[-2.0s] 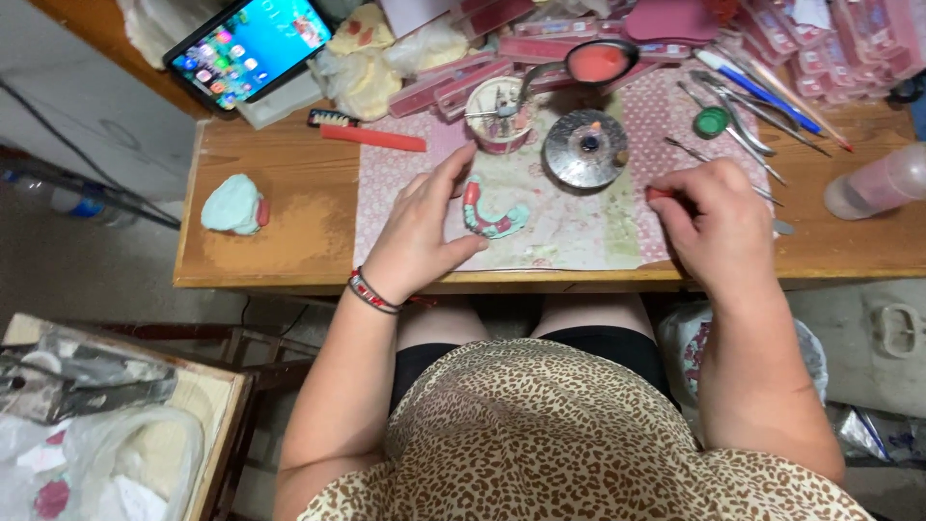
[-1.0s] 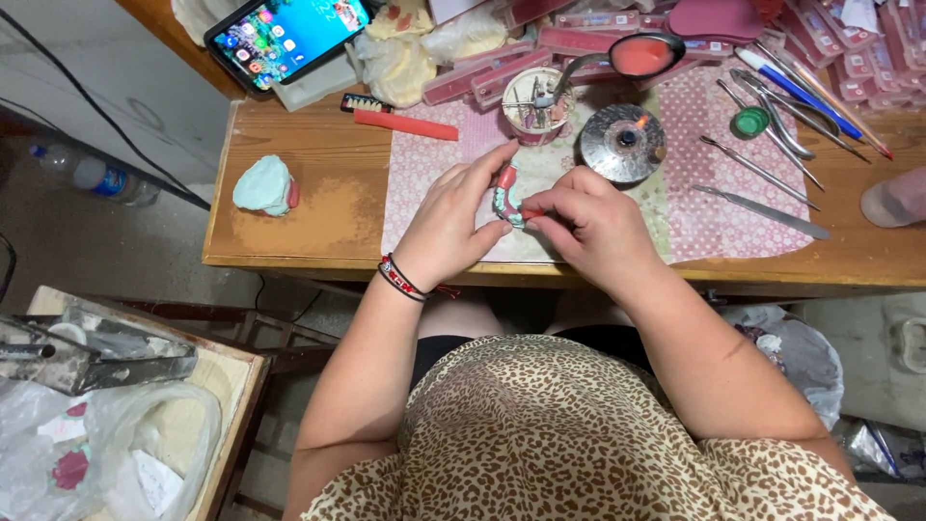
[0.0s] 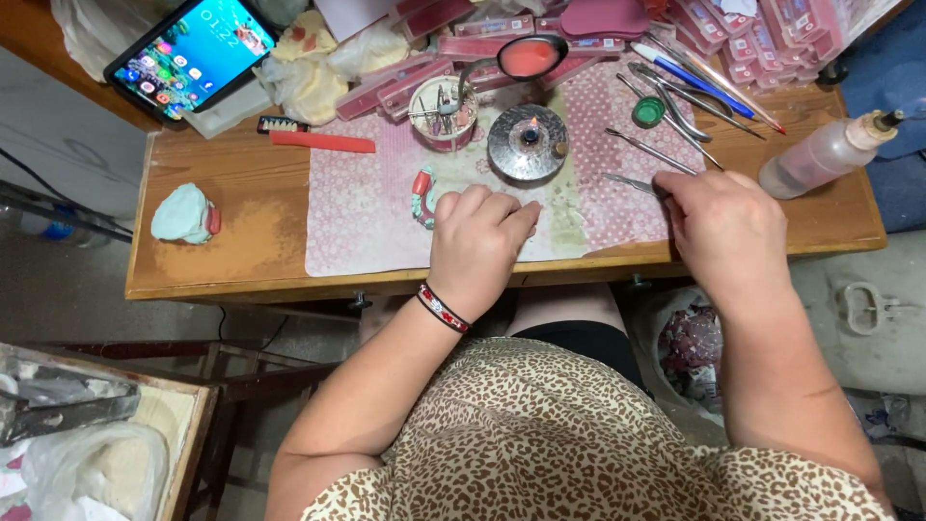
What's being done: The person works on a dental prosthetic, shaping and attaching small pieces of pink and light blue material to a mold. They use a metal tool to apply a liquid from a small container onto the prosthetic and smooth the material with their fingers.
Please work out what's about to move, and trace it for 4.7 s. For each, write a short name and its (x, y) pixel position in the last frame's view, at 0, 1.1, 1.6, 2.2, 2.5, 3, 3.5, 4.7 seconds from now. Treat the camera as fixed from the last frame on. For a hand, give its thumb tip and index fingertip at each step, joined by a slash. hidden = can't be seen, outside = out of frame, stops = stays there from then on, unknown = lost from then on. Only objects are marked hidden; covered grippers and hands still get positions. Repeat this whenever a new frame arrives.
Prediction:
flat metal scalpel: (637, 184) (541, 216) (539, 215) (539, 216) (538, 216) (606, 199) hidden (629, 203)
small pink wax piece: hidden (527, 210) (528, 209) (530, 209) (526, 211) (465, 209) (449, 209) (474, 226)
left hand: (531, 218)/(536, 208) (528, 209)/(514, 220) (526, 212)/(514, 220) (529, 210)/(517, 220) (525, 214)/(515, 219) (474, 207)/(460, 207) (452, 210)/(446, 211) (482, 236)/(472, 236)
right hand: (672, 197)/(661, 178) (577, 248)/(555, 230) (572, 252)/(554, 233) (572, 249)/(556, 232) (572, 244)/(552, 226) (616, 207)/(621, 192) (583, 199)/(586, 190) (476, 229)/(472, 226)

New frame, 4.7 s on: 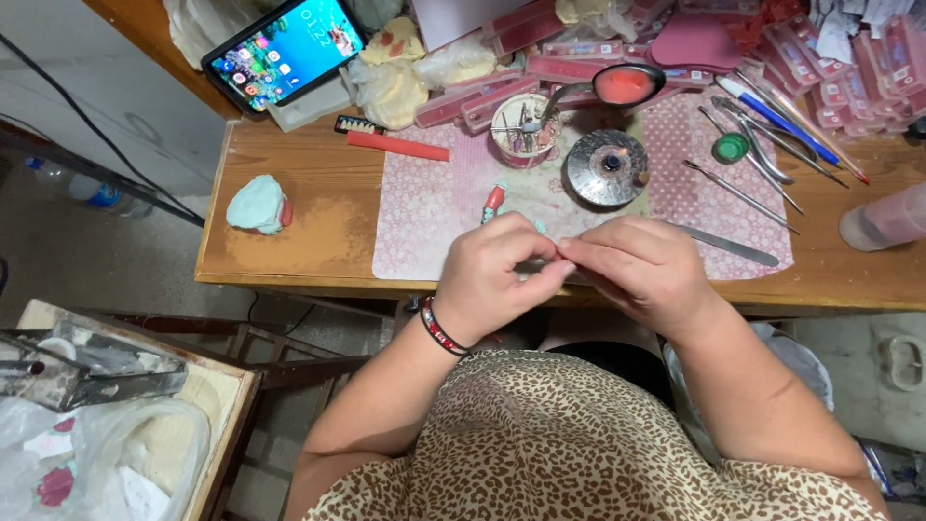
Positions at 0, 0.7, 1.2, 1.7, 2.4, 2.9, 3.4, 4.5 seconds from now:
small pink wax piece: (560, 249) hidden hidden hidden hidden hidden hidden (621, 155)
left hand: (564, 260)/(554, 259) (580, 278)/(577, 267) (582, 292)/(578, 279) (588, 291)/(585, 276) (587, 301)/(582, 287) (596, 295)/(589, 284) (594, 289)/(592, 277) (515, 258)/(494, 191)
right hand: (564, 253)/(559, 250) (564, 271)/(566, 259) (569, 283)/(572, 276) (583, 285)/(586, 272) (579, 296)/(582, 286) (587, 280)/(592, 270) (591, 273)/(590, 268) (620, 160)/(631, 146)

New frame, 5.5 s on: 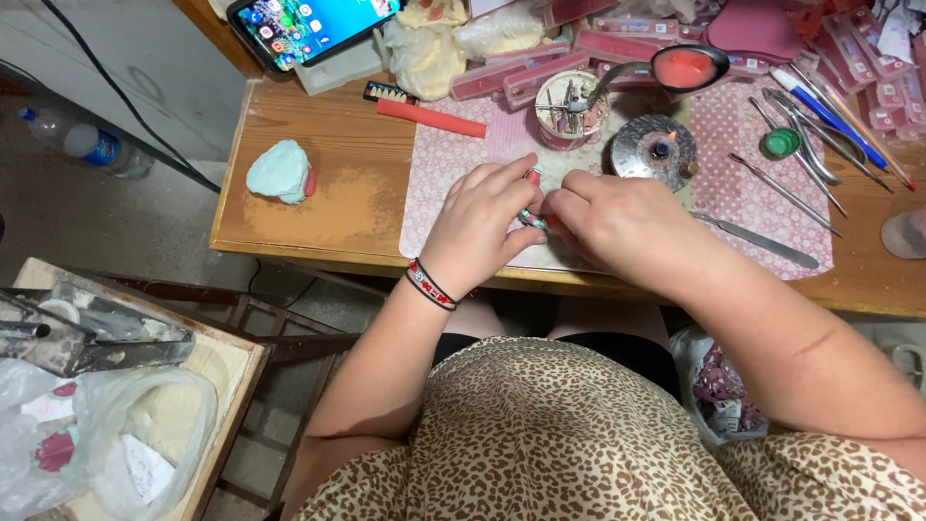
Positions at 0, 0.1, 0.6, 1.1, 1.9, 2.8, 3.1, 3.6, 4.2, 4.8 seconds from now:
horseshoe-shaped light blue lower dental mold: (531, 217) (530, 218) (532, 215) (531, 208) (539, 215) (544, 180) (537, 185) (533, 186) (528, 185) (512, 187)
translucent squeeze bottle with nozzle: (906, 233) (906, 233) (906, 233) (906, 233) (906, 233) (809, 231) (587, 230) (585, 229) (585, 227) (570, 236)
small pink wax piece: (551, 221) (550, 223) hidden hidden (559, 220) (554, 184) (550, 183) (546, 182) (542, 179) (506, 186)
left hand: (540, 236)/(534, 211) (539, 236)/(533, 210) (540, 237)/(535, 201) (537, 240)/(526, 186) (539, 247)/(533, 153) (551, 219)/(521, 133) (543, 217)/(512, 131) (532, 213)/(506, 136) (530, 211)/(500, 133) (538, 214)/(471, 168)
right hand: (561, 214)/(573, 218) (561, 218)/(569, 218) (556, 231)/(565, 223) (555, 229)/(559, 220) (567, 236)/(562, 189) (777, 243)/(871, 222) (559, 262)/(615, 202) (557, 256)/(613, 205) (560, 250)/(610, 205) (531, 282)/(592, 214)

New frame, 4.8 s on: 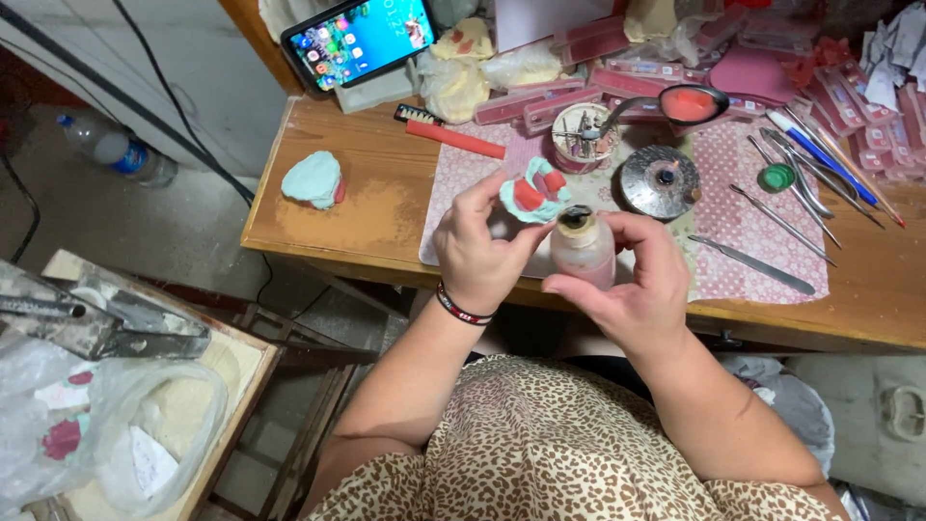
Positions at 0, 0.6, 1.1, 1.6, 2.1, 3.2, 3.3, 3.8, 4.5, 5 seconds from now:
horseshoe-shaped light blue lower dental mold: (534, 194) (531, 187) (529, 185) (510, 186) (314, 193) (196, 260) (210, 253) (240, 249) (105, 194) (342, 176)
light blue upper dental mold with pink palate: (314, 179) (314, 179) (314, 179) (314, 179) hidden (493, 156) (510, 178) (516, 188) stops
translucent squeeze bottle with nozzle: (582, 249) (571, 234) (575, 231) (865, 267) hidden hidden hidden hidden hidden hidden
left hand: (554, 223)/(496, 177) (538, 210)/(499, 174) (540, 212)/(494, 172) (536, 217)/(482, 159) (342, 212)/(269, 179) (214, 273)/(149, 249) (230, 266)/(162, 241) (266, 266)/(185, 229) (153, 233)/(22, 175) (317, 208)/(328, 174)
right hand: (547, 283)/(606, 221) (540, 253)/(589, 214) (548, 253)/(596, 212) (878, 250)/(897, 237) unknown

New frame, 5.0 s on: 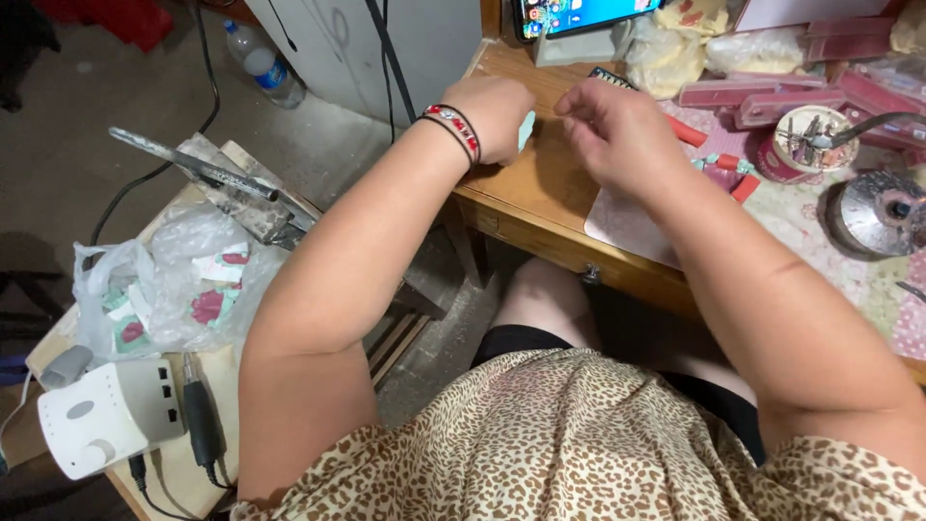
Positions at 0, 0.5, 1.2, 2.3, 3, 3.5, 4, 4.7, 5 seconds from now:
horseshoe-shaped light blue lower dental mold: (525, 130) (507, 135) stops
small pink wax piece: (680, 225) (680, 225) (680, 225) (680, 225) (685, 226) (740, 241) (708, 205) (726, 207) (726, 210)
left hand: (503, 155)/(519, 125) (470, 155)/(506, 140) (471, 140)/(502, 149) (618, 190)/(651, 174) (688, 239)/(686, 225) (740, 248)/(748, 223) (714, 216)/(709, 200) (730, 213)/(721, 204) (733, 211)/(719, 202)
right hand: (571, 128)/(558, 117) (563, 144)/(519, 122) (552, 142)/(529, 138) (819, 228)/(819, 211) (754, 243)/(752, 237) (745, 251)/(751, 236) (746, 241)/(757, 213) (725, 221)/(743, 174) (735, 222)/(756, 158)

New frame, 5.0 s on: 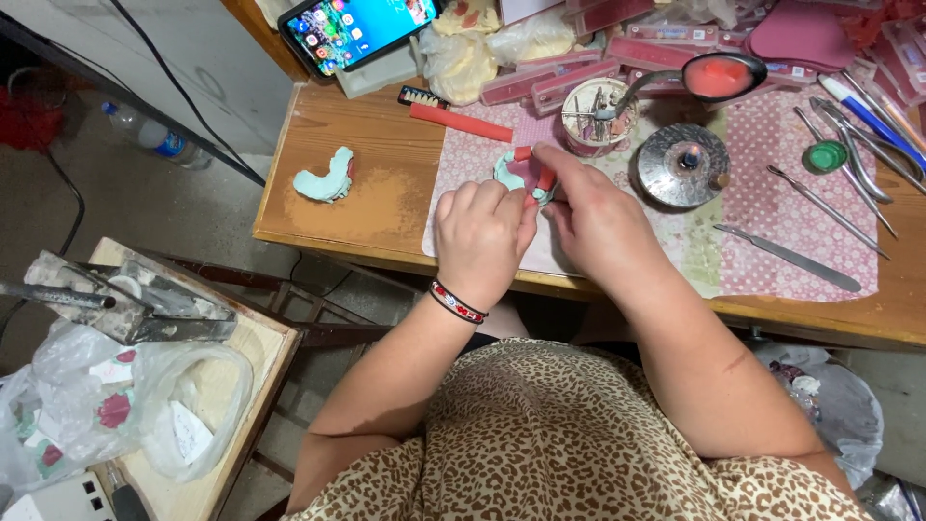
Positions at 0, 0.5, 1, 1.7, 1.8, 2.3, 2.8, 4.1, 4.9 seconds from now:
light blue upper dental mold with pink palate: (524, 172) (531, 185) (529, 189) (530, 187) (529, 186) (530, 192) (542, 167) (568, 173) (581, 187)
small pink wax piece: (530, 201) (518, 211) (511, 213) (514, 212) (514, 211) (513, 217) (517, 178) (552, 151) (565, 165)
thin metal wax spatula: (828, 211) (828, 211) (828, 211) (828, 211) (828, 211) (828, 211) (828, 211) (854, 213) (758, 155)
round metal spirit burner: (681, 166) (681, 166) (681, 166) (681, 166) (681, 166) (681, 166) (681, 166) (681, 166) (692, 129)
left hand: (532, 202)/(520, 195) (523, 218)/(521, 200) (518, 220)/(518, 205) (524, 215)/(519, 206) (525, 216)/(518, 207) (526, 235)/(496, 160) (546, 218)/(511, 132) (582, 222)/(556, 133) (588, 232)/(570, 131)
right hand: (546, 208)/(540, 145) (540, 221)/(562, 173) (535, 226)/(545, 167) (537, 225)/(546, 170) (536, 225)/(546, 171) (537, 231)/(549, 174) (561, 215)/(575, 166) (822, 240)/(828, 222) (714, 168)/(750, 153)

